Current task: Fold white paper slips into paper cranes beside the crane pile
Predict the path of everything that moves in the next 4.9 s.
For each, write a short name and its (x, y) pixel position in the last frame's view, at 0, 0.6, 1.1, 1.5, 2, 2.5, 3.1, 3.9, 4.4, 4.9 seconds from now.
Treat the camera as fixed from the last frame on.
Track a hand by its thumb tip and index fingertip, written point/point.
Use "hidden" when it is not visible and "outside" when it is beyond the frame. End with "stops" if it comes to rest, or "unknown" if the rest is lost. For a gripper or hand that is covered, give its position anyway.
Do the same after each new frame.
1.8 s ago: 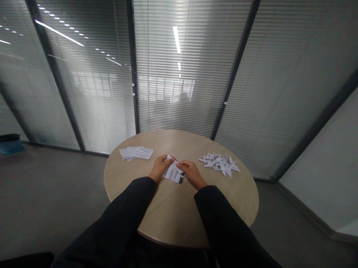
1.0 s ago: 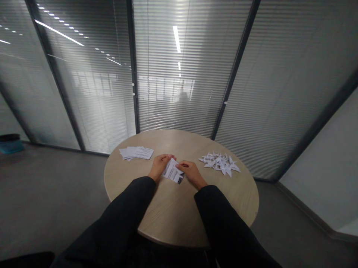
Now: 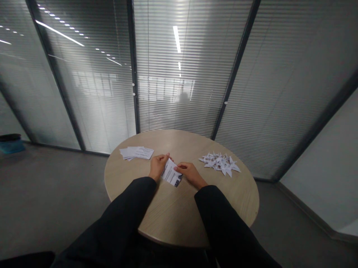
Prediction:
folded white printed paper slip: (172, 173) (171, 173) (175, 164) (175, 163) (174, 162) (175, 162) (177, 160) (176, 158) (175, 160) (176, 163)
left hand: (170, 154)/(171, 160) (170, 153)/(170, 159) (177, 163)/(173, 156) (175, 162)/(172, 161) (173, 161)/(171, 160) (176, 161)/(173, 159) (170, 157)/(175, 158) (177, 161)/(174, 160) (167, 153)/(165, 152) unknown
right hand: (174, 168)/(175, 171) (175, 168)/(175, 173) (179, 163)/(180, 167) (179, 162)/(178, 166) (178, 164)/(177, 159) (180, 162)/(180, 161) (183, 160)/(184, 160) (179, 165)/(177, 164) (178, 169)/(177, 167) (177, 166)/(177, 163)

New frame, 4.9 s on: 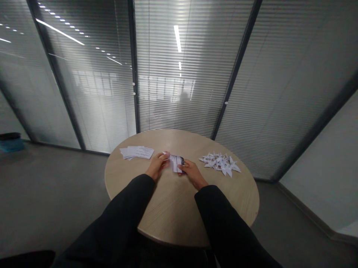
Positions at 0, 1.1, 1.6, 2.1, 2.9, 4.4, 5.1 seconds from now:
folded white printed paper slip: (176, 163) (175, 168) (174, 170) (174, 170) (174, 170) (172, 173) (172, 173)
right hand: (178, 166)/(177, 163) (178, 164)/(178, 169) (177, 166)/(178, 169) (176, 168)/(178, 170) (177, 168)/(177, 170) (175, 173)/(176, 173) (175, 173)/(176, 175)

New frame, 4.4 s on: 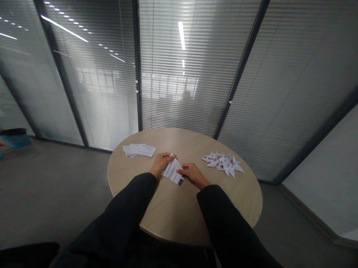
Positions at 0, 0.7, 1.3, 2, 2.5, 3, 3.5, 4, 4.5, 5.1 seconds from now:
left hand: (177, 156)/(176, 158) (180, 162)/(176, 160) (180, 162)/(178, 161) (178, 160)/(177, 162) (178, 157)/(175, 161) (176, 155)/(175, 161) (178, 161)/(174, 163) (178, 163)/(175, 164) (178, 164)/(175, 165) (180, 167)/(179, 162)

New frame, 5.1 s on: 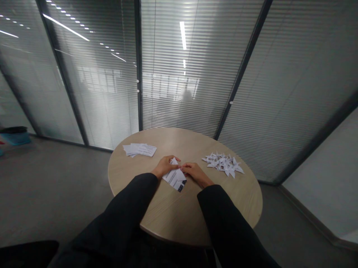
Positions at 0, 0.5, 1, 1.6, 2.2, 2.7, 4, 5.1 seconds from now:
folded white printed paper slip: (175, 176) (174, 171) (172, 167) (178, 173) (177, 171) (174, 164) (187, 165) (177, 161)
left hand: (180, 167)/(180, 162) (178, 161)/(175, 156) (174, 157)/(170, 153) (180, 163)/(178, 158) (179, 162)/(175, 155) (173, 154)/(167, 149) (169, 152)/(165, 149) (176, 159)/(176, 161)
right hand: (180, 169)/(181, 170) (181, 168)/(182, 169) (183, 166)/(184, 168) (182, 165)/(181, 164) (182, 165)/(183, 167) (185, 160)/(185, 159) (192, 158)/(193, 161) (180, 171)/(177, 167)

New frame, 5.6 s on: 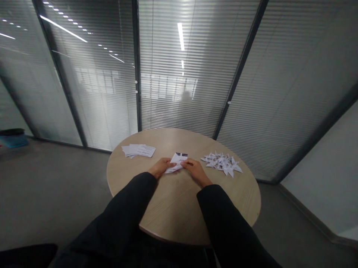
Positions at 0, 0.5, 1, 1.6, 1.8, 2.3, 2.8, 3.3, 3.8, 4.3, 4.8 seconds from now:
folded white printed paper slip: (176, 163) (179, 165) (180, 163) (180, 163) (180, 163) (180, 164) (180, 164) (185, 161) (186, 161) (188, 160) (189, 158)
left hand: (179, 165)/(179, 165) (182, 166)/(183, 166) (182, 170)/(182, 167) (183, 168)/(182, 168) (182, 167)/(181, 168) (182, 168)/(182, 168) (182, 168)/(181, 169) (183, 168)/(182, 170) (182, 167)/(181, 172) (182, 168)/(181, 171) (181, 168)/(181, 160)
right hand: (181, 163)/(181, 165) (182, 163)/(185, 164) (182, 163)/(186, 153) (183, 161)/(186, 154) (185, 158)/(186, 154) (181, 164)/(184, 155) (182, 164)/(183, 156) (186, 160)/(188, 157) (187, 159)/(190, 154) (188, 159)/(191, 155) (191, 157)/(195, 153)

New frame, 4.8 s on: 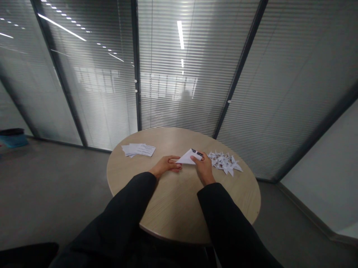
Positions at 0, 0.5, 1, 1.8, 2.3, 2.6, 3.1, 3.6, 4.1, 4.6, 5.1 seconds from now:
folded white printed paper slip: (189, 157) (190, 157) (191, 155) (187, 157) (182, 161) (179, 165) (180, 167) (178, 168) (176, 168) (179, 167) (179, 166)
left hand: (182, 167)/(181, 159) (182, 163)/(177, 161) (180, 160)/(176, 159) (184, 166)/(182, 164) (176, 155)/(174, 156) (176, 155)/(174, 155) (176, 154)/(176, 155) (176, 153)/(176, 157) (170, 150)/(171, 157) (168, 147)/(173, 156) (177, 155)/(176, 161)
right hand: (191, 156)/(195, 153) (192, 155)/(196, 151) (194, 154)/(198, 150) (188, 156)/(192, 149) (182, 163)/(185, 158) (179, 169)/(178, 166) (178, 172)/(177, 169) (177, 173)/(177, 170) (176, 175)/(176, 172) (177, 172)/(178, 169) (178, 171)/(177, 167)

